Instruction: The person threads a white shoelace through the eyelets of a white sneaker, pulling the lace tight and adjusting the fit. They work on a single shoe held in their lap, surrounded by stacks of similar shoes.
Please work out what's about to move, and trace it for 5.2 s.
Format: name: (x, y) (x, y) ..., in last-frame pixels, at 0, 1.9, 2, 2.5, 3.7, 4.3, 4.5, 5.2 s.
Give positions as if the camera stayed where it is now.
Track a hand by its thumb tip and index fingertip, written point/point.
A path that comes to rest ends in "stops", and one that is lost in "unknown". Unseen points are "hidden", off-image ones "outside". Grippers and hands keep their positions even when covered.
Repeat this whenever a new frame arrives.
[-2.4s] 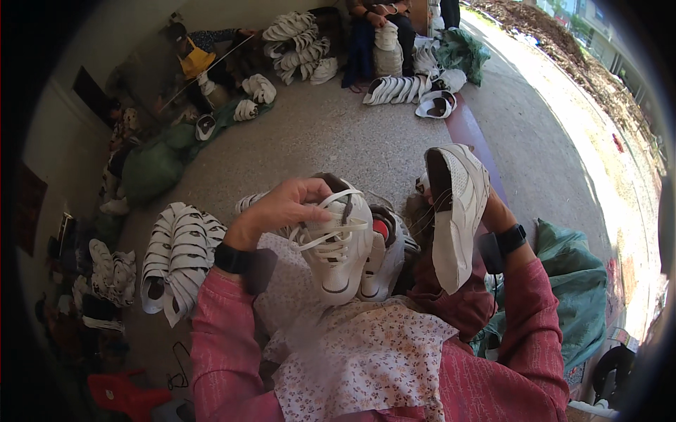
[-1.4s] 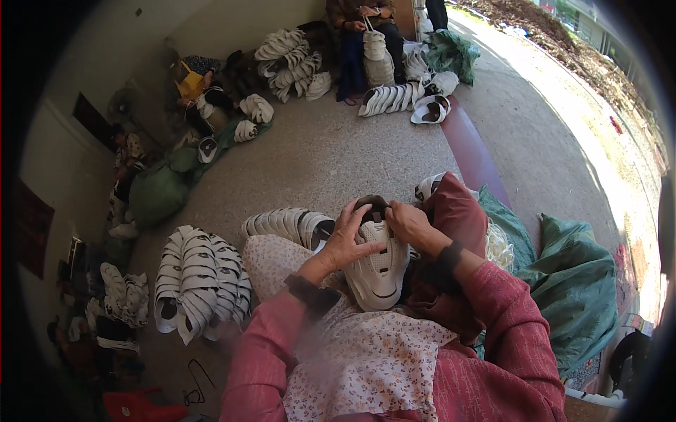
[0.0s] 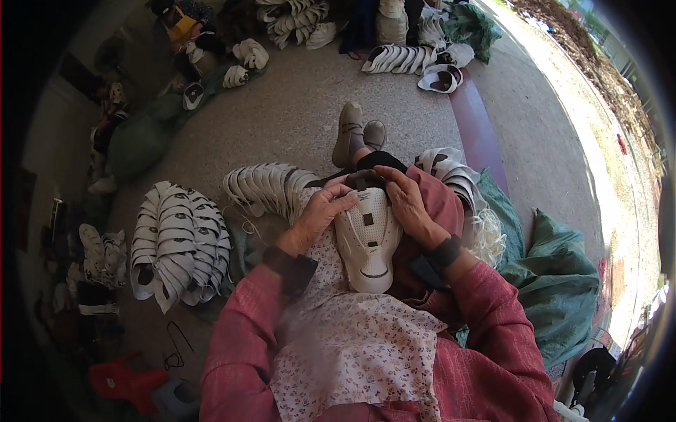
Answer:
white shoelace: hidden (490, 244) (494, 219) (490, 215) (413, 222) (341, 233) (332, 256) (318, 250)
left hand: (353, 197)/(359, 197) (380, 241)/(383, 209) (380, 241)/(386, 208) (378, 240)/(392, 205) (335, 242)/(338, 250) (149, 228)/(153, 225) (132, 244)/(135, 239) (151, 236)/(156, 230)
right hand: (388, 184)/(377, 168) (505, 245)/(501, 247) (514, 220)/(508, 225) (504, 215)/(501, 213) (485, 210)/(487, 207) (524, 246)/(527, 246) (506, 272)/(510, 262) (450, 237)/(449, 248)

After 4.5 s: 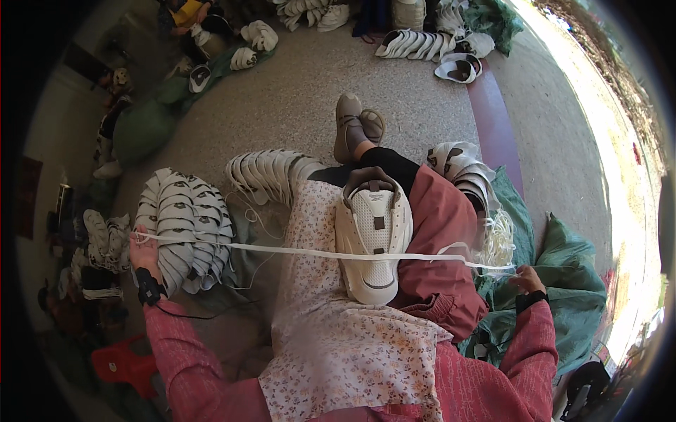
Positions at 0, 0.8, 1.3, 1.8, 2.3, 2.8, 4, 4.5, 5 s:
white sneaker upper with mesh tongue: (374, 237) (374, 237) (374, 237) (374, 237) (374, 234) (376, 230) (377, 228) stops
white shoelace: (333, 254) (314, 253) (366, 263) (362, 261) (379, 263) (380, 266) (378, 269) (378, 269) (379, 263)
left hand: (132, 233)/(135, 228) (148, 228)/(153, 222) (169, 253)/(171, 253) (216, 211)/(222, 205) (373, 256)/(374, 243) (374, 255)/(378, 242) (375, 256)/(378, 243) (374, 255)/(377, 241) (375, 254)/(369, 234)
right hand: (515, 280)/(521, 269) (461, 253)/(458, 264) (581, 238)/(580, 236) (554, 204)/(552, 195) (401, 250)/(399, 245) (397, 251)/(398, 246) (396, 255)/(397, 252) (393, 251)/(392, 246) (391, 247)/(391, 242)

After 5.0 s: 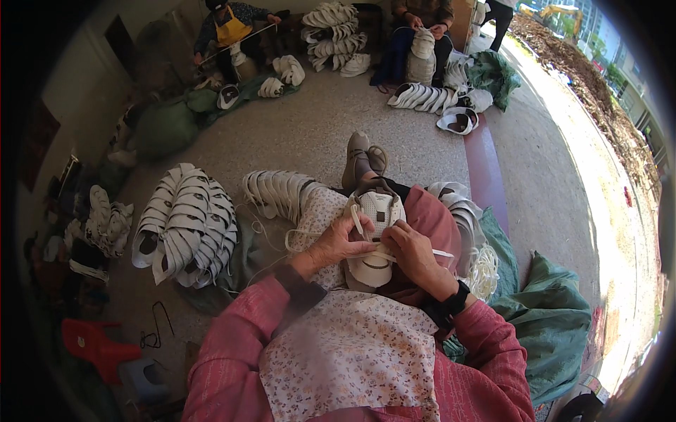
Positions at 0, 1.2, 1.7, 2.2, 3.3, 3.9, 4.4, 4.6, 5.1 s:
white shoelace: (376, 256) (373, 257) (321, 233) (368, 242) (375, 238) (374, 238) (376, 239) stops
left hand: (373, 249)/(370, 232) (369, 244)/(368, 237) (206, 208)/(203, 209) (261, 240)/(258, 236) (172, 230)/(178, 223) (126, 269)/(130, 262) (314, 206)/(314, 190) (380, 239)/(365, 186) (376, 244)/(362, 192)
right hand: (387, 243)/(388, 239) (385, 240)/(384, 236) (389, 248)/(382, 236) (462, 262)/(463, 263) (537, 291)/(535, 284) (533, 277)/(532, 271) (483, 216)/(479, 215) (413, 199)/(411, 204) (389, 191)/(389, 198)

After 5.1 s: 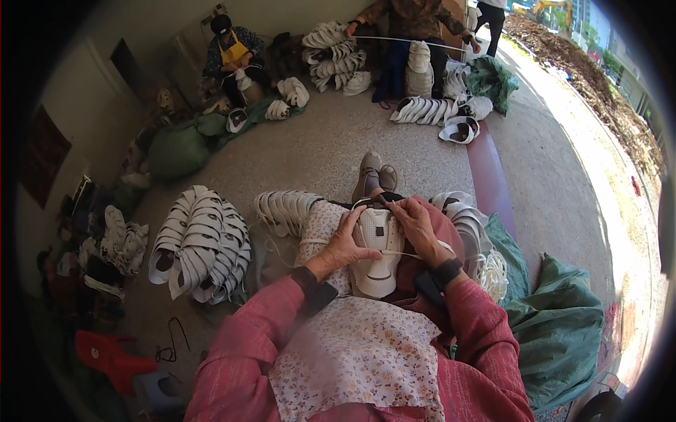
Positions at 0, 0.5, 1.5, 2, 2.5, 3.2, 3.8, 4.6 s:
white shoelace: (384, 252) (377, 253) (393, 254) (388, 254) (382, 253) (381, 250) (355, 260) (381, 252)
left hand: (381, 255)/(366, 207) (361, 214)/(364, 217) (388, 246)/(388, 243) (384, 242)/(386, 240) (387, 244)/(387, 238) (336, 200)/(332, 198) (143, 223)/(145, 211) (216, 217)/(222, 214)
right hand: (392, 205)/(392, 211) (395, 206)/(391, 209) (401, 253)/(399, 259) (403, 250)/(400, 238) (401, 252)/(391, 240) (399, 251)/(402, 243) (405, 250)/(385, 244) (497, 229)/(497, 228)

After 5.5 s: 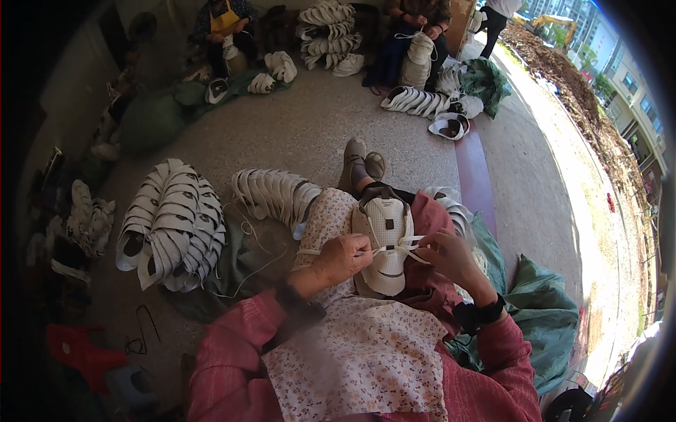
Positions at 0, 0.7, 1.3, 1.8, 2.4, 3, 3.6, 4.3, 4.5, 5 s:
white shoelace: (389, 248) (421, 236) (393, 250) (383, 246) (388, 248) (388, 249) (403, 251) (397, 244) (410, 253) (412, 253)
left hand: (369, 254)/(363, 254) (374, 250)/(376, 236) (371, 260)/(372, 245) (367, 254)/(367, 240) (370, 255)/(370, 241) (371, 253)/(367, 243) (395, 252)/(392, 243) (392, 219)/(381, 238) (376, 192)/(375, 213) (271, 177)/(290, 170)
right hand: (420, 255)/(424, 248) (394, 255)/(403, 253) (386, 233)/(396, 203) (386, 231)/(402, 207) (386, 241)/(383, 232) (383, 232)/(382, 228) (420, 250)/(420, 243) (427, 247)/(420, 235) (428, 254)/(423, 246) (484, 241)/(468, 239)

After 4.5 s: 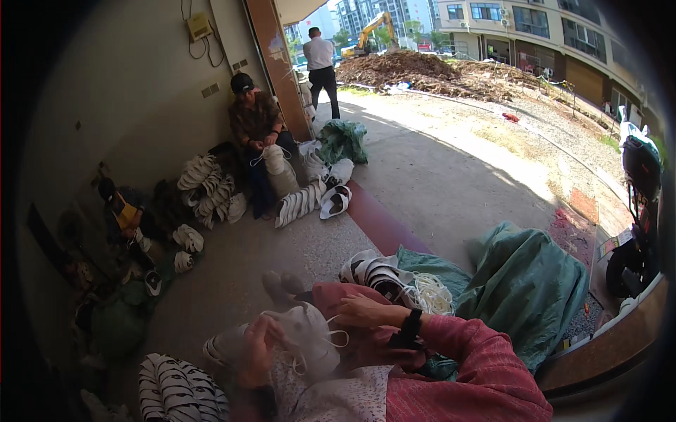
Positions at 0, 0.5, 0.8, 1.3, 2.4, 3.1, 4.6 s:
white shoelace: (322, 334) (314, 336) (317, 335) (318, 337) (317, 336) (313, 344) (300, 347)
left hand: (262, 316)/(272, 327) (200, 341)/(208, 332) (200, 340)/(207, 333) (200, 341)/(210, 341) (217, 331)/(231, 335) (227, 334)/(241, 339) (265, 319)/(275, 322)
right hand: (344, 325)/(339, 321) (372, 285)/(361, 293) (406, 268)/(405, 276) (427, 261)/(424, 259) (389, 282)/(383, 283) (378, 282)/(372, 286) (282, 315)/(275, 315)

